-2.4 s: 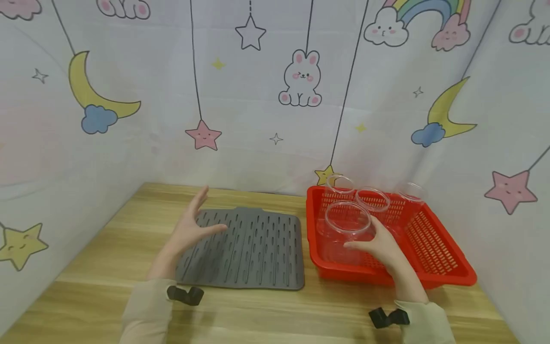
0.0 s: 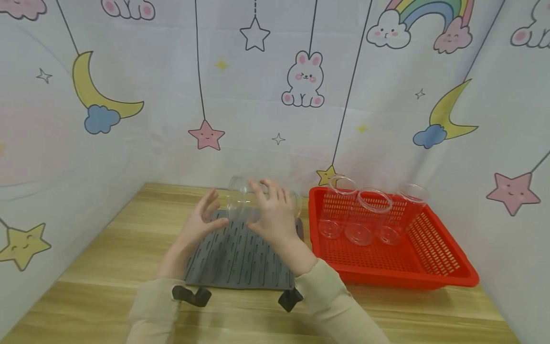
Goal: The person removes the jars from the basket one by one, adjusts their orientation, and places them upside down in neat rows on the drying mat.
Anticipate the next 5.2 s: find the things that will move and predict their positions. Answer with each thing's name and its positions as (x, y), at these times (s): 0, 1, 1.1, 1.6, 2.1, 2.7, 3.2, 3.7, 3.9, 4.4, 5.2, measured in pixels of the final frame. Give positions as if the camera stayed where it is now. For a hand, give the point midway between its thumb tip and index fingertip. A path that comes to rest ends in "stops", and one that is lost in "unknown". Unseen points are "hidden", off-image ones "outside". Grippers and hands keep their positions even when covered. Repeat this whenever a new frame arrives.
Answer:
wide clear plastic jar: (262, 202) (256, 214) (256, 214) (250, 212) (244, 201) (244, 194) (248, 195) (247, 192) (245, 192) (238, 188) (229, 179)
left hand: (218, 202) (223, 206) (223, 207) (219, 204) (211, 199) (213, 196) (217, 197) (217, 197) (214, 196) (199, 193) (185, 203)
right hand: (244, 201) (233, 218) (233, 219) (230, 212) (270, 186) (279, 194) (275, 193) (273, 191) (269, 188) (266, 184) (253, 171)

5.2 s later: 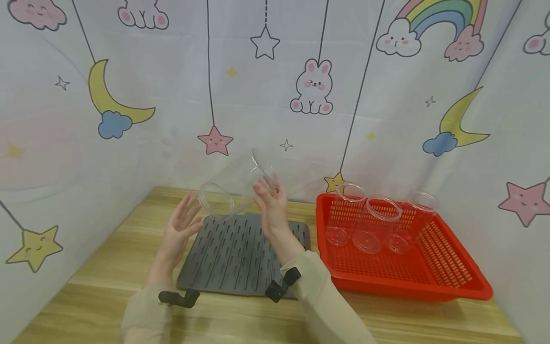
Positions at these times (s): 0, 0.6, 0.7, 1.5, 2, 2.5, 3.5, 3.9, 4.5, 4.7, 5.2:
wide clear plastic jar: (238, 184) (231, 187) (230, 189) (220, 205) (221, 211) (218, 212) stops
left hand: (194, 207) (188, 219) (188, 221) (194, 233) stops
right hand: (262, 177) (245, 181) (243, 185) (227, 193) (226, 197) (221, 198) (219, 196) (223, 188) (233, 163) (255, 152) (329, 139)

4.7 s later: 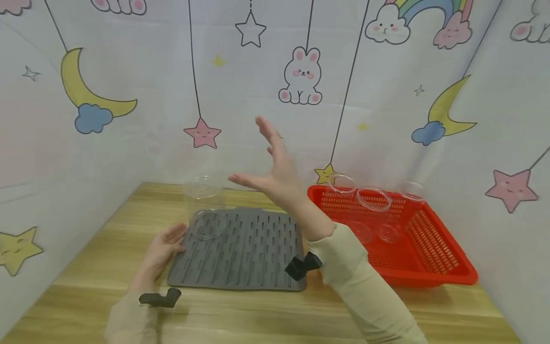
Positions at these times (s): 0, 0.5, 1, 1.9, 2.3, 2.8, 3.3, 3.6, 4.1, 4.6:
tall narrow clear plastic jar: (401, 212) (401, 212) (401, 212) (401, 212) (401, 212) (401, 212) (403, 212) (406, 212) (418, 199) (420, 175)
left hand: (181, 235) (182, 234) (183, 235) (182, 235) (183, 235) (182, 235) (182, 235) (182, 235) (180, 229) (169, 206)
right hand: (241, 146) (316, 131) (406, 142) (426, 182) (414, 193) (402, 197) (400, 198) (404, 197) (413, 184) (409, 164)

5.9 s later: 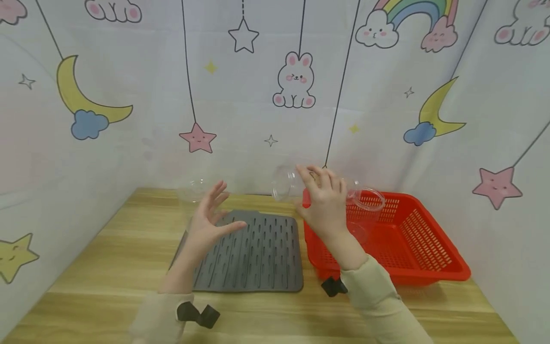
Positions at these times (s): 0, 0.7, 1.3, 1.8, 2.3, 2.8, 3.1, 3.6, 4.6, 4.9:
tall narrow clear plastic jar: (311, 185) (292, 207) (286, 213) (284, 213) (279, 209) (273, 200) (274, 199) (275, 200) (274, 199) (271, 196)
left hand: (229, 201) (246, 206) (252, 213) (249, 212) (243, 209) (236, 205) (235, 205) (237, 206) (235, 208) (227, 207)
right hand: (293, 182) (265, 205) (261, 213) (254, 217) (269, 211) (315, 188) (315, 188) (308, 190) (304, 183) (301, 177)

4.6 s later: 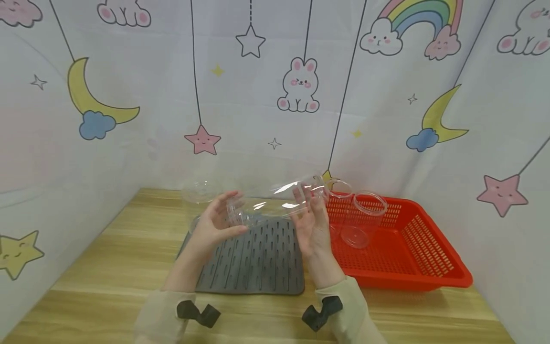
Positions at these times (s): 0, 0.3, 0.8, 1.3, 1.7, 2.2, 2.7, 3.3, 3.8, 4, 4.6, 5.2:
tall narrow clear plastic jar: (277, 201) (275, 198) (273, 190) (263, 186) (254, 190) (246, 198) (243, 204) stops
left hand: (239, 209) (231, 208) (193, 199) (172, 204) (171, 215) (176, 227) (180, 232) (183, 237) (181, 239) stops
right hand: (307, 186) (304, 179) (295, 171) (273, 166) (259, 171) (248, 180) (243, 185) (242, 187) unknown

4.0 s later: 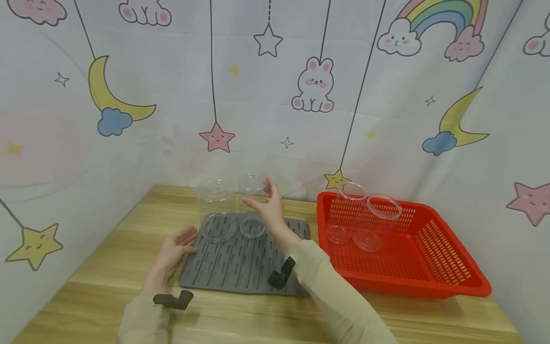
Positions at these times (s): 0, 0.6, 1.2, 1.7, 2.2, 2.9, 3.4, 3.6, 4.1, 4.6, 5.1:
right hand: (252, 186) (253, 185) (253, 185) (254, 185) (256, 181) (291, 165) (355, 162) (375, 168) (402, 188) (389, 209) (377, 212)

